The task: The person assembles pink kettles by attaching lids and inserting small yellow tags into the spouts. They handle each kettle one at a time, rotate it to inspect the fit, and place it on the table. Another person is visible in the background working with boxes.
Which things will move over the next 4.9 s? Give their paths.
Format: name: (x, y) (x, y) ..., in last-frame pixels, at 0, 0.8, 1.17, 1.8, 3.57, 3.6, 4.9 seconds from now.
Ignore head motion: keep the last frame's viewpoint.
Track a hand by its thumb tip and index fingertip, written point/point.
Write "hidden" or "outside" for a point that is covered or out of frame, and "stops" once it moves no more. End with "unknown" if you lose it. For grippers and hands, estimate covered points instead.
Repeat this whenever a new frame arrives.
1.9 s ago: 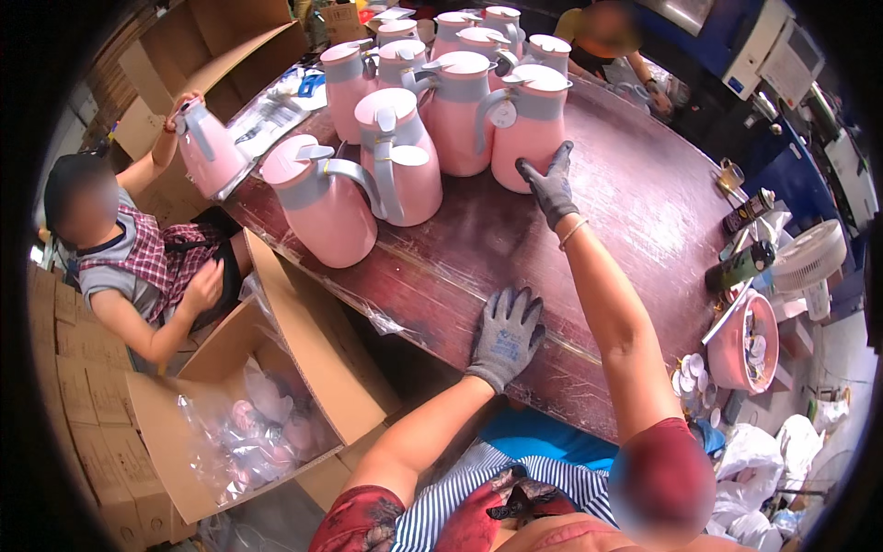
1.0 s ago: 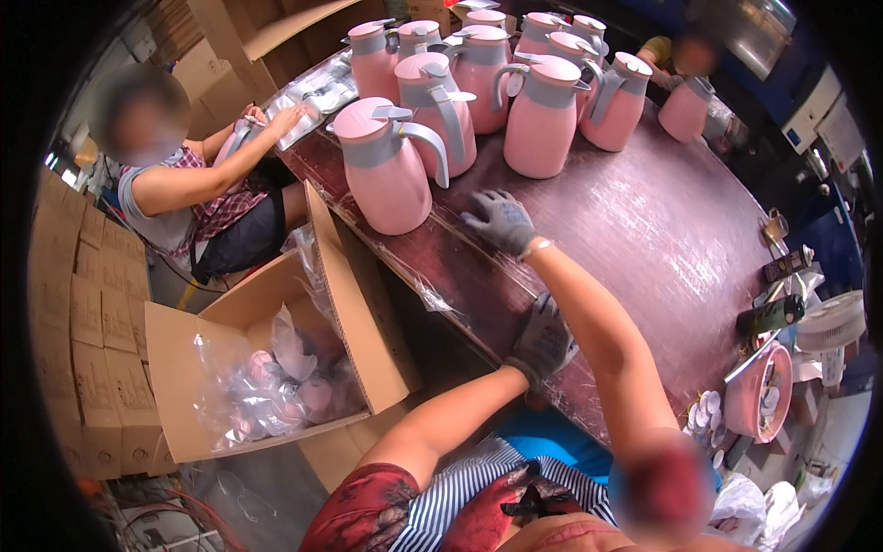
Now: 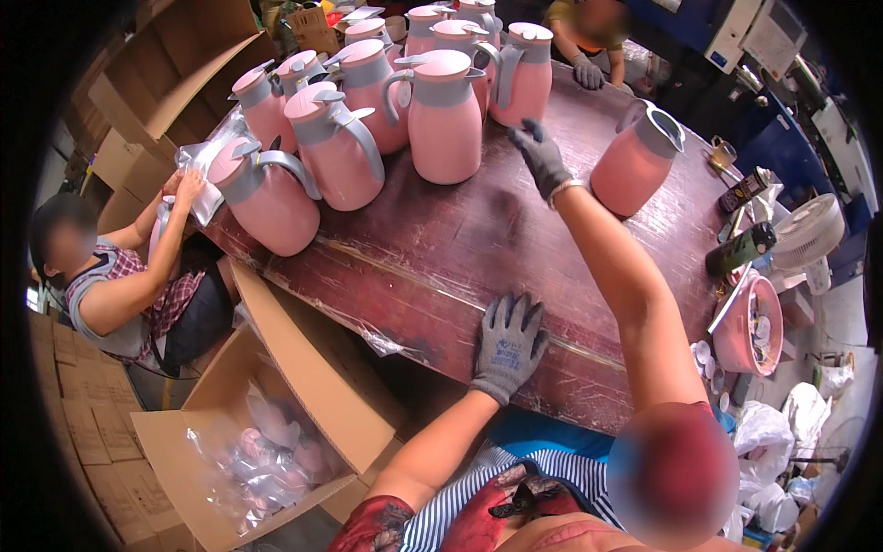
pink kettle with grey handle: (523, 77) (477, 89) (444, 170) stops
pink kettle with grey handle: (635, 163) (635, 163) (635, 163) (625, 439) (642, 512) (640, 511) (614, 480)
pink lid with grey lever: hidden hidden hidden hidden (669, 505) (666, 505) (672, 461)
left hand: (544, 333)/(540, 302) (545, 339)/(545, 306) (535, 335)/(531, 310) (587, 420)/(588, 342) (613, 513)/(629, 473) (613, 511)/(629, 474) (640, 504)/(648, 472)
right hand: (511, 127)/(519, 118) (453, 107)/(447, 106) (533, 109)/(550, 83) (618, 477)/(639, 447) (681, 512)/(703, 482) (674, 513)/(700, 480) (669, 454)/(679, 431)

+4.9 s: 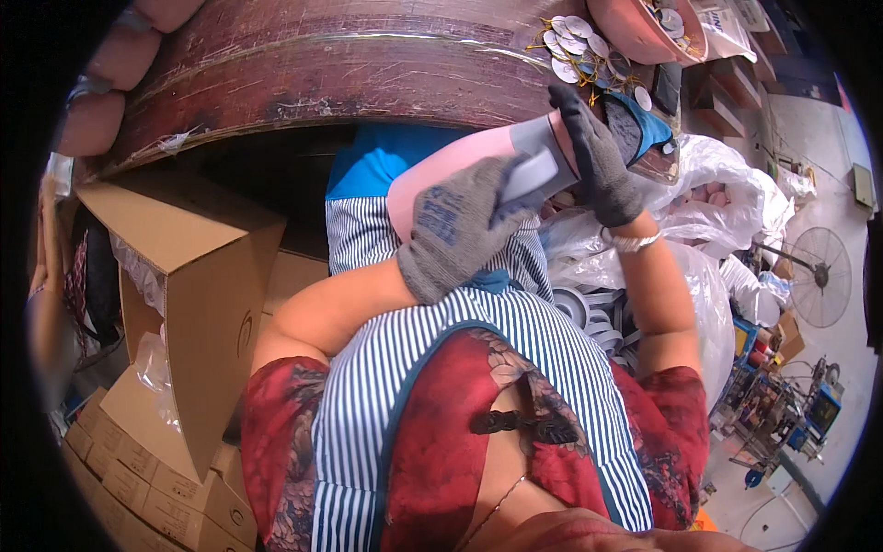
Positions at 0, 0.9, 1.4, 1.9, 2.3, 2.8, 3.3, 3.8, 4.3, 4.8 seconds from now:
pink kettle with grey handle: (466, 175) (494, 197) (461, 161) (454, 183) (459, 186) (468, 162) (464, 150) (451, 181) (400, 165) (358, 165)
pink lid with grey lever: (563, 141) (524, 124) (468, 96) (490, 92) (491, 94) (486, 89) (465, 85) (424, 109) hidden hidden
round tag with yellow string: hidden hidden (575, 41) (503, 152) (517, 200) (513, 85) (492, 90) (475, 95) (461, 99) (372, 104)
left hand: (529, 210)/(516, 151) (504, 198)/(497, 150) (402, 134)/(420, 119) (442, 166)/(443, 120) (419, 136)/(441, 127) (429, 66)/(467, 39) (452, 113)/(492, 77) (434, 112)/(440, 65) (434, 91)/(451, 61) (349, 110)/(355, 76)
right hand: (554, 133)/(550, 89) (549, 123)/(508, 89) (588, 33)/(588, 18) (502, 167)/(508, 132) (522, 224)/(519, 139) (538, 93)/(570, 36) (488, 97)/(487, 34) (469, 93)/(475, 63) (574, 293)/(600, 273) (576, 304)/(594, 284)

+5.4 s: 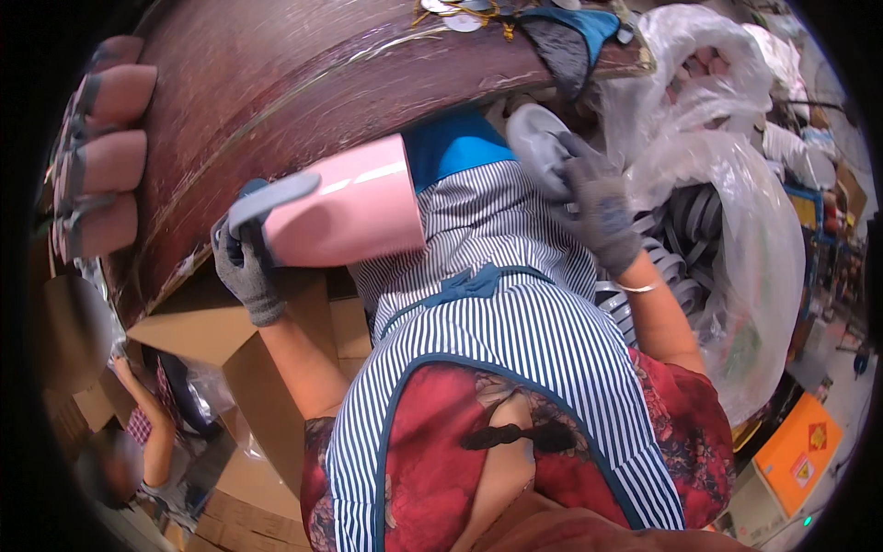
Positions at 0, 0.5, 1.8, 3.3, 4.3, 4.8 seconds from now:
pink kettle with grey handle: (338, 207) (355, 216) (385, 194) (107, 298) stops
round tag with yellow string: (254, 190) hidden (269, 203) hidden hidden hidden
round grey kettle base: (544, 152) (463, 164) (511, 146) hidden hidden hidden
left hand: (243, 220)/(241, 211) (260, 250)/(260, 244) (281, 251)/(234, 219) (188, 191)/(172, 193) (205, 177)/(186, 175) (202, 183)/(186, 182)
right hand: (553, 207)/(563, 165) (456, 219)/(456, 160) (522, 147)/(462, 138) (408, 151)/(394, 161) (349, 107)/(337, 70) (294, 486)/(260, 499)

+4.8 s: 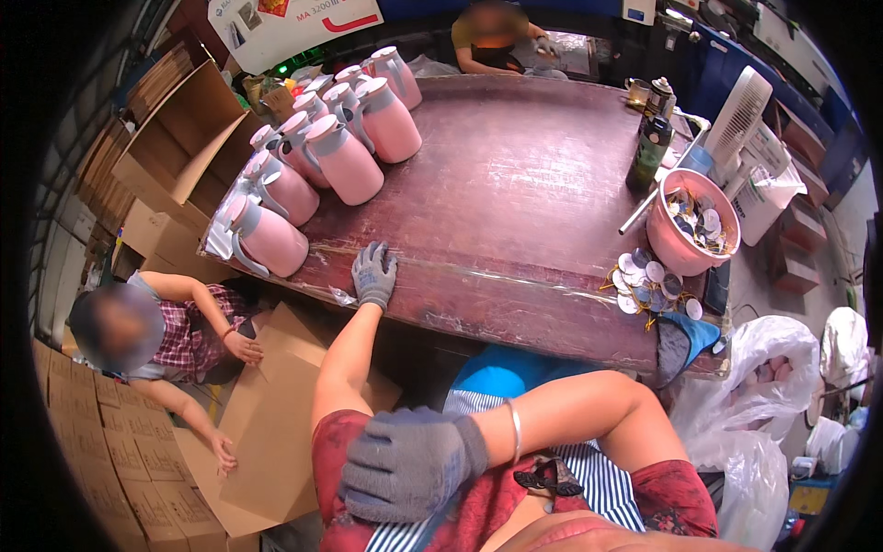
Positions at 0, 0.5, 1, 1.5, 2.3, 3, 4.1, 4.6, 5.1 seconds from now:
pink kettle with grey handle: hidden hidden (471, 95) (471, 95) (471, 95) (471, 95) (481, 162) (492, 206) (499, 229)
hooked metal rod: (665, 182) (665, 182) (665, 182) (665, 182) (665, 182) (684, 124) (591, 236) (692, 135) (683, 159)
left hand: (394, 258)/(384, 245) (397, 259)/(386, 243) (398, 257)/(387, 242) (399, 255)/(387, 240) (485, 244)/(482, 227) (487, 242)/(484, 231) (431, 209)/(404, 199) (445, 180)/(455, 169) (434, 192)/(413, 170)
right hand: (376, 494)/(347, 482) (384, 523)/(350, 507) (396, 515)/(377, 506) (438, 479)/(416, 466) (624, 233)/(628, 226) (646, 198)/(642, 200) (613, 393)/(606, 396) (671, 229)/(663, 234) (669, 182)/(656, 184)

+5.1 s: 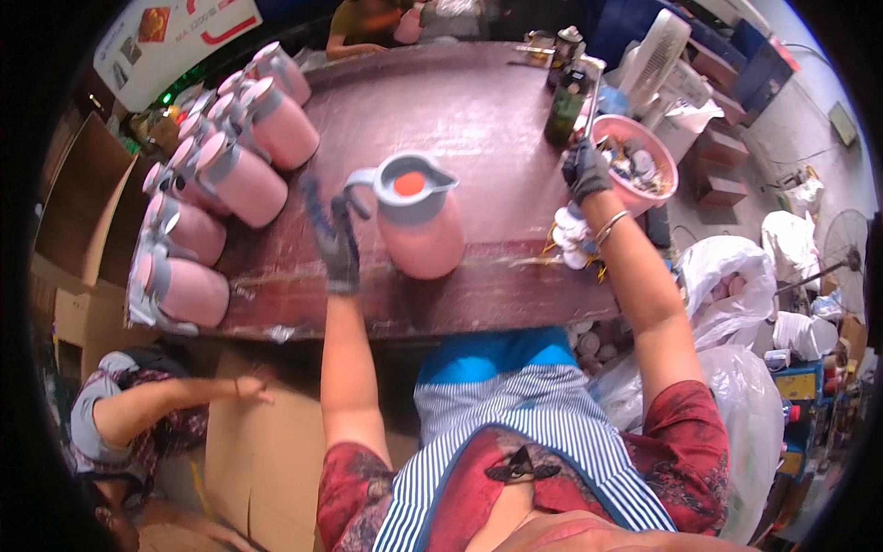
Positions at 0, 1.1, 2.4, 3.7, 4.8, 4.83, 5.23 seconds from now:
pink kettle with grey handle: (418, 218) (526, 370) (520, 390) (540, 397) (522, 390) (520, 394) (502, 380)
pink lid with grey lever: hidden hidden (581, 367) (603, 374) (509, 317) (499, 327) hidden
left hand: (340, 197)/(310, 178) (472, 369)/(461, 349) (505, 389)/(495, 358) (547, 374)/(540, 346) (488, 387)/(476, 336) (490, 388)/(481, 336) (494, 330)/(521, 305)
right hand: (582, 129)/(569, 132) (594, 343)/(597, 334) (601, 349)/(593, 311) (599, 392)/(578, 330) (639, 421)/(641, 404) (643, 421)/(644, 405) (655, 416)/(653, 405)

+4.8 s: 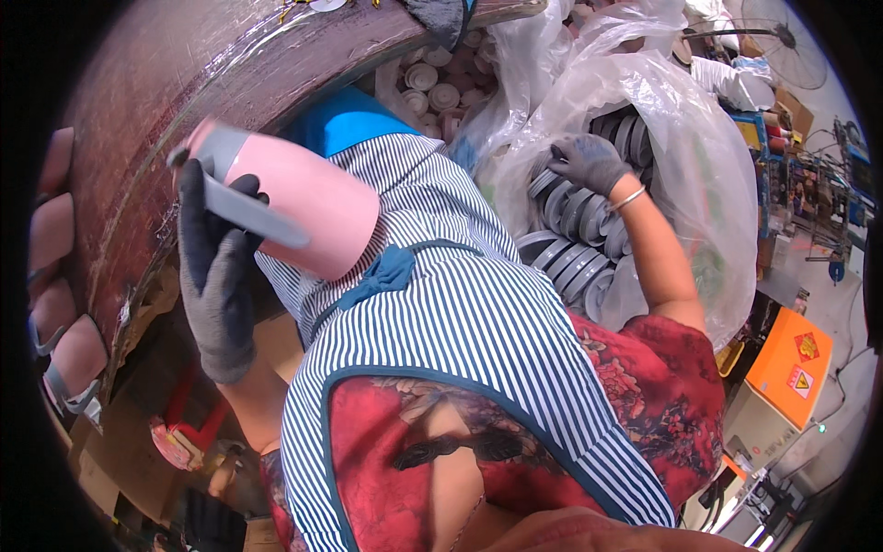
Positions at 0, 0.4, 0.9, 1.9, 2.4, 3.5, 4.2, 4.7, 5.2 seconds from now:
pink kettle with grey handle: (290, 200) (289, 191) (245, 238) (285, 228) (266, 233) (241, 186) (266, 183) (284, 169) (276, 171)
pink lid with grey lever: (195, 141) hidden hidden hidden (144, 276) (175, 144) (216, 108) (240, 92) (237, 91)
round tag with yellow string: hidden hidden hidden hidden hidden outside (257, 115) (302, 109) (301, 105)
round grey kettle base: (548, 181) (549, 172) (518, 113) (315, 166) (395, 155) hidden hidden hidden hidden
left hand: (225, 222)/(191, 167) (230, 141)/(234, 91) (158, 275)/(144, 259) (171, 257)/(167, 240) (208, 314)/(175, 276) (214, 177)/(178, 163) (268, 150)/(235, 143) (290, 161)/(260, 141) (278, 174)/(245, 149)
right hand: (550, 169)/(545, 148) (568, 160)/(559, 146) (540, 134)/(539, 102) (340, 217)/(287, 122) (369, 122)/(342, 135) outside (264, 126)/(263, 99) (305, 127)/(306, 104) (319, 109)/(309, 91)

